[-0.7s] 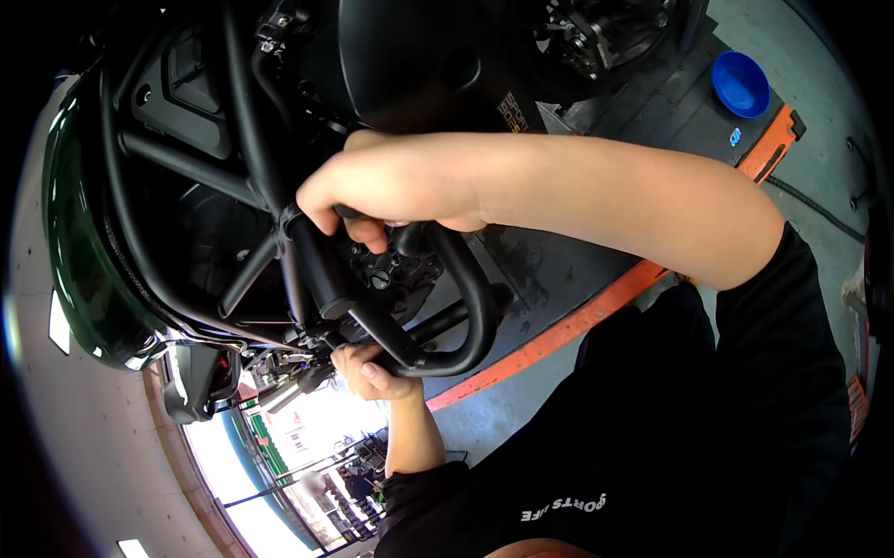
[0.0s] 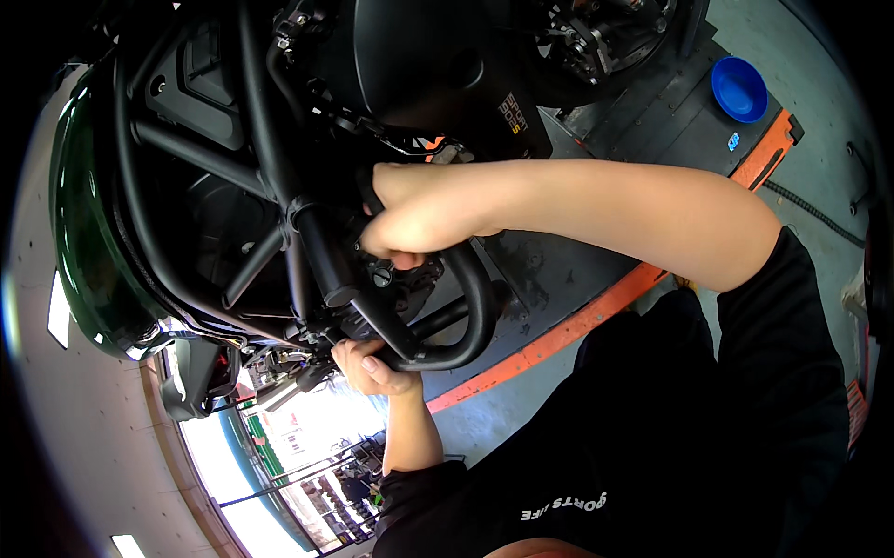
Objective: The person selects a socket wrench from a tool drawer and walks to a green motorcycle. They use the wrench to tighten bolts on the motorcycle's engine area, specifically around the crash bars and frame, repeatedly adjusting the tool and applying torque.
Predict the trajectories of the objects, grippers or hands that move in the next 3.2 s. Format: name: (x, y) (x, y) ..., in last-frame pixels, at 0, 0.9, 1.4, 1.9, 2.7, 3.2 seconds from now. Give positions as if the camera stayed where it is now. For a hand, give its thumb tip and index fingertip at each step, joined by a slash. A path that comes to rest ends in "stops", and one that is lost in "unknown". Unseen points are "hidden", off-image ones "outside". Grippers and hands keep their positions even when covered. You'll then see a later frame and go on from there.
ratchet socket wrench with black handle: (372, 204) (428, 220) (409, 189) (625, 327) (760, 453) hidden
left hand: (369, 357)/(382, 344) (370, 355)/(382, 340) (373, 346)/(384, 333) (370, 327)/(371, 310) (768, 432)/(795, 396) (856, 380)/(858, 366)
right hand: (386, 255)/(404, 252) (414, 234)/(434, 236) (454, 257)/(440, 236) (675, 406)/(611, 360) (782, 436)/(751, 444) unknown

